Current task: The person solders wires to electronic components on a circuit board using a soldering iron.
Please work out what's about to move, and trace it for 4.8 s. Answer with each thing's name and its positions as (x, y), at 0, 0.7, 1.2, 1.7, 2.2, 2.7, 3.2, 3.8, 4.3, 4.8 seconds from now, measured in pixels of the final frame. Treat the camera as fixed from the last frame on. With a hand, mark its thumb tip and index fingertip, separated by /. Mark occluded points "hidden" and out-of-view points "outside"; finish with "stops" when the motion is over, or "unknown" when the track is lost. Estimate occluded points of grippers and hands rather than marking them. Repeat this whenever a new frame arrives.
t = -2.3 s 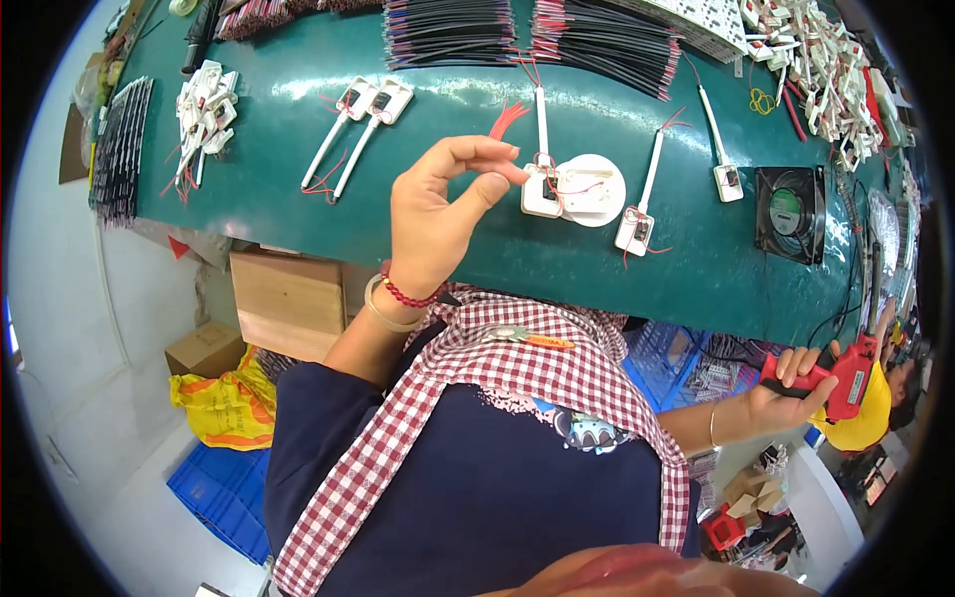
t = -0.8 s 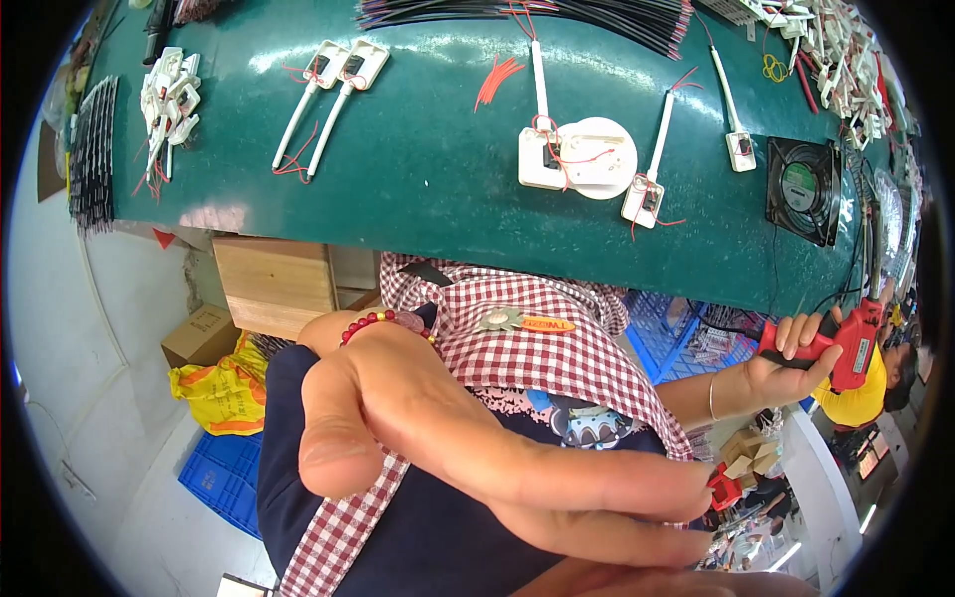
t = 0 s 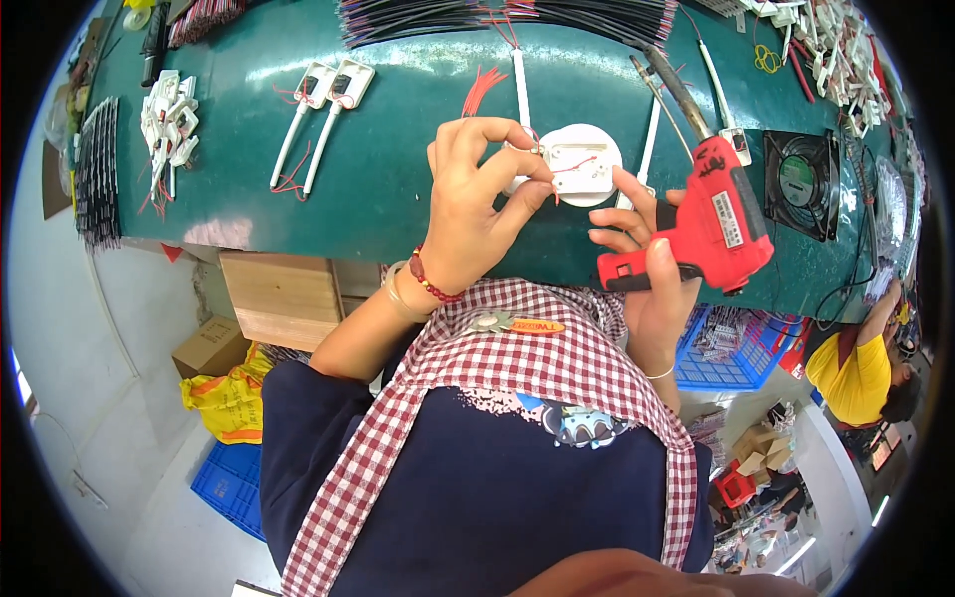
red soldering gun: (716, 216) (700, 231) (696, 232) (791, 279) (747, 298) (727, 314) (722, 323) (731, 326) (719, 320) (765, 331)
white lamp housing with stalk and wired cover: (537, 158) (581, 166) (580, 165) (587, 164) stops
left hand: (539, 182)/(537, 174) (555, 171)/(563, 169) (562, 182)/(563, 183) (564, 173)/(564, 174) stops
right hand: (663, 236)/(665, 181) (638, 253)/(651, 194) (636, 256)/(646, 199) (765, 315)/(749, 259) (722, 343)/(712, 298) (690, 354)/(692, 316) (684, 354)/(683, 330) (685, 357)/(689, 328) (681, 354)/(680, 328) (734, 360)/(729, 312)

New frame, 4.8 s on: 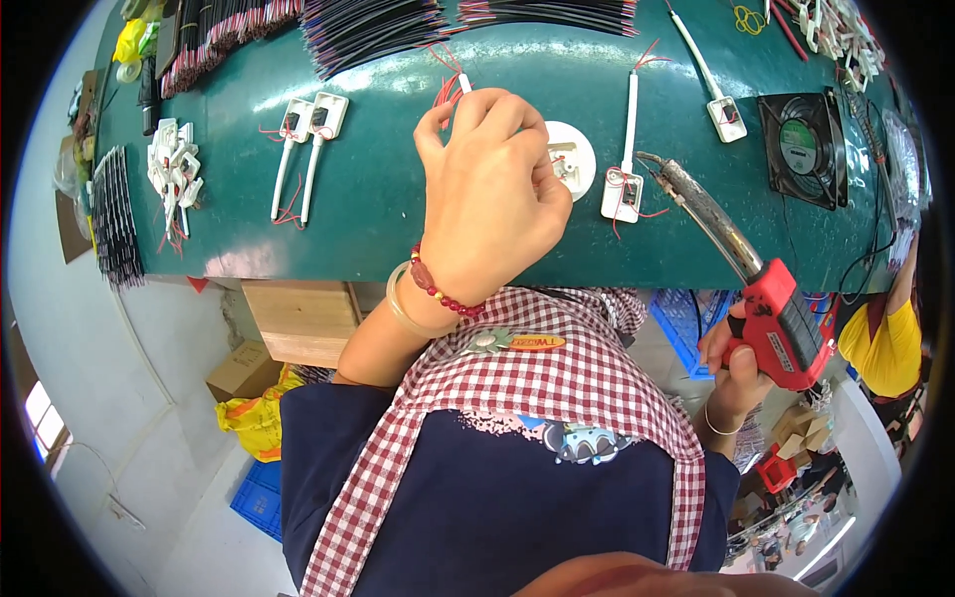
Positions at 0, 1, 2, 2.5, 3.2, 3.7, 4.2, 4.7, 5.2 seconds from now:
red soldering gun: (776, 316) (780, 312) (808, 283) (815, 285) (829, 366) (826, 368) (826, 366) (826, 364) (833, 346)
white lamp housing with stalk and wired cover: (558, 160) (533, 169) (185, 163) (151, 165) hidden hidden hidden hidden hidden
white lamp housing with stalk: (725, 115) (725, 115) (725, 115) (725, 115) (725, 115) (725, 115) (718, 120) (690, 119) (690, 119)
left hand: (539, 173)/(534, 175) (533, 186)/(530, 168) (218, 158)/(165, 162) (151, 140)/(145, 167) (578, 28)/(585, 8) (664, 7)/outside (681, 98)/(703, 86) (792, 57)/(775, 57) (804, 136)/(781, 131)
right hand: (741, 352)/(737, 299) (750, 341)/(741, 295) (782, 306)/(776, 268) (795, 294)/(786, 257) (819, 368)/(822, 332) (812, 375)/(816, 339) (814, 372)/(817, 338) (814, 369)/(817, 338) (820, 351)/(823, 319)

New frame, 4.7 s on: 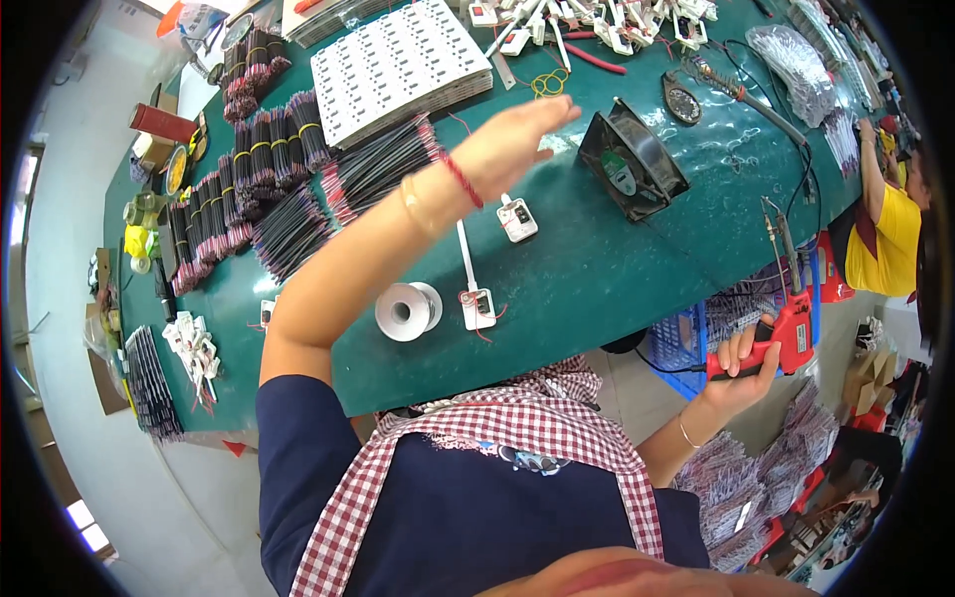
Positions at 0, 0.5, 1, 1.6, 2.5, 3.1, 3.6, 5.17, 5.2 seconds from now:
red soldering gun: (792, 330) (792, 308) (789, 301) (787, 297) (795, 293) (787, 294) (756, 302) (745, 310) (745, 310)
white lamp housing with stalk and wired cover: hidden hidden hidden hidden outside (355, 183) (372, 345) (389, 365) (391, 366)
left hand: (560, 101)/(571, 105) (584, 170)/(595, 170) (581, 158)/(590, 158) outside outside (319, 131)/(387, 147) (354, 338)/(387, 328) (380, 351)/(387, 335) (382, 353)/(389, 339)
right hand: (781, 344)/(769, 314) (780, 323)/(766, 292) (779, 315)/(765, 288) (778, 316)/(764, 290) (785, 307)/(770, 284) (775, 311)/(752, 279) (750, 327)/(722, 288) (738, 336)/(708, 295) (736, 335)/(707, 295)

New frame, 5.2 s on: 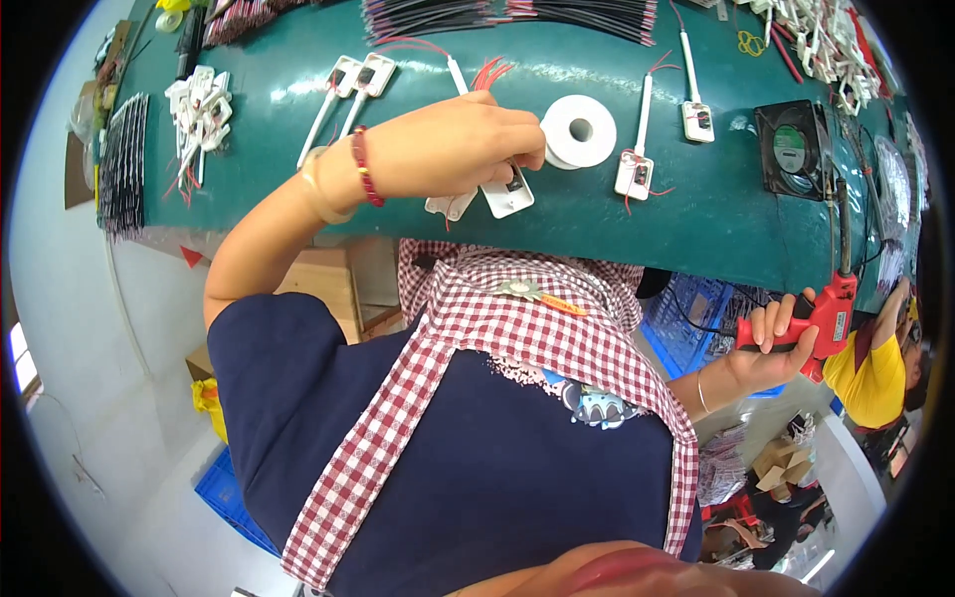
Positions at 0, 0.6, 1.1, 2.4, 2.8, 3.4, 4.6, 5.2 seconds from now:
red soldering gun: (833, 315) (841, 294) (824, 284) (685, 228) (694, 233) (672, 195) (690, 272) (709, 235)
left hand: (501, 171)/(522, 159) (460, 224)/(461, 216) (482, 188)/(472, 182) (479, 191)/(476, 186) (483, 192)/(481, 189) (482, 201)/(479, 197) (502, 205)/(498, 204) (493, 193)/(488, 188)
right hand: (818, 330)/(811, 286) (828, 321)/(815, 270) (804, 323)/(784, 260) (651, 269)/(639, 219) (677, 277)/(668, 250) (622, 252)/(623, 199) (665, 315)/(654, 287) (629, 286)/(641, 234)

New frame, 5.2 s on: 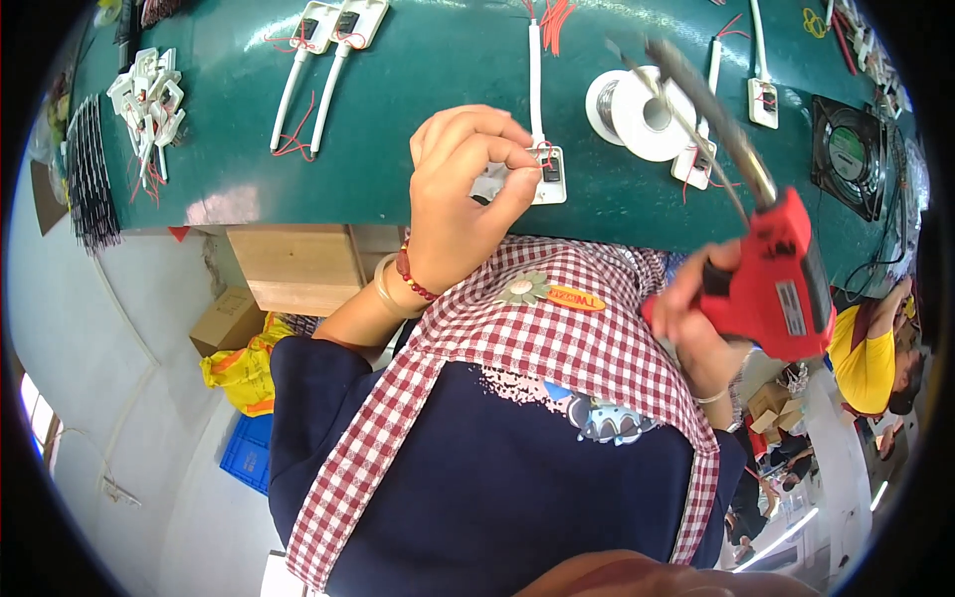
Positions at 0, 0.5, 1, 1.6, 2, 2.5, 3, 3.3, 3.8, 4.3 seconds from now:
red soldering gun: (776, 272) (634, 135) (649, 147) (775, 280) (746, 259) (719, 254) (746, 293) (745, 282) (748, 275) (751, 272)
white lamp housing with stalk and wired cover: (548, 173) (553, 171) (557, 170) (559, 172) (554, 173) (531, 185) (571, 171) (546, 175) (559, 174) (561, 175)
left hand: (523, 170)/(519, 167) (543, 170)/(535, 170) (549, 178)/(541, 178) (541, 175)/(539, 183) (537, 175)/(537, 177) (512, 178)/(515, 178) (547, 170)/(551, 169) (528, 174)/(527, 175) (542, 180)/(541, 183) (542, 181)/(544, 181)
right hand: (686, 314)/(700, 244) (574, 192)/(606, 132) (581, 192)/(595, 158) (741, 319)/(731, 265) (729, 306)/(711, 273) (701, 312)/(689, 316) (722, 335)/(712, 311) (724, 325)/(704, 294) (726, 319)/(708, 288) (725, 315)/(712, 292)

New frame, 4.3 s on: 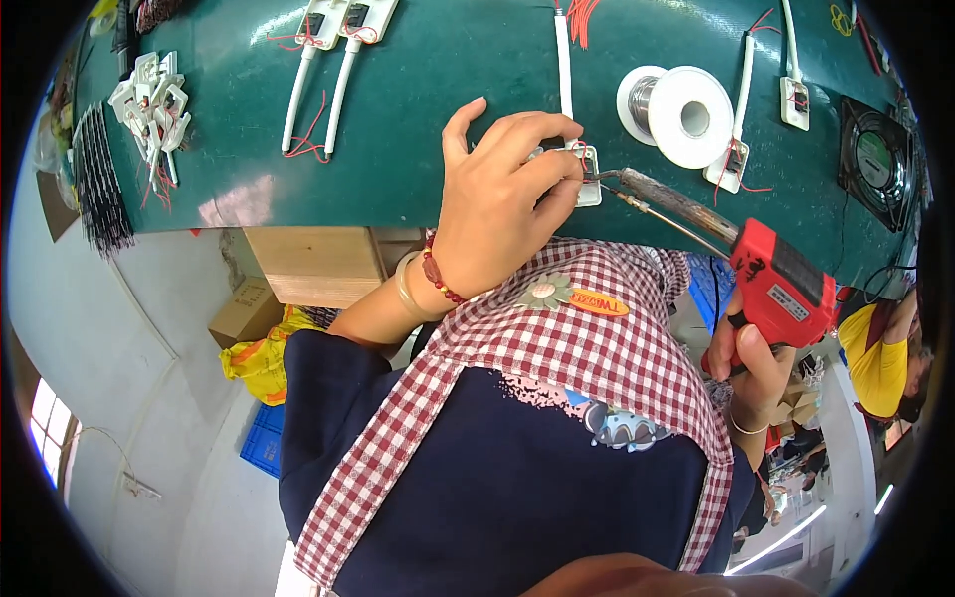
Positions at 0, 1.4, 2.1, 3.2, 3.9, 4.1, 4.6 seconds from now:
white lamp housing with stalk and wired cover: (585, 173) (582, 173) (583, 174) (566, 169) (515, 147) (515, 142) (526, 134)
left hand: (565, 179)/(567, 180) (563, 179)/(566, 181) (563, 180)/(568, 180) (556, 205)/(564, 112) (530, 170)/(391, 108) (525, 157)/(398, 113) (537, 148)/(415, 119)

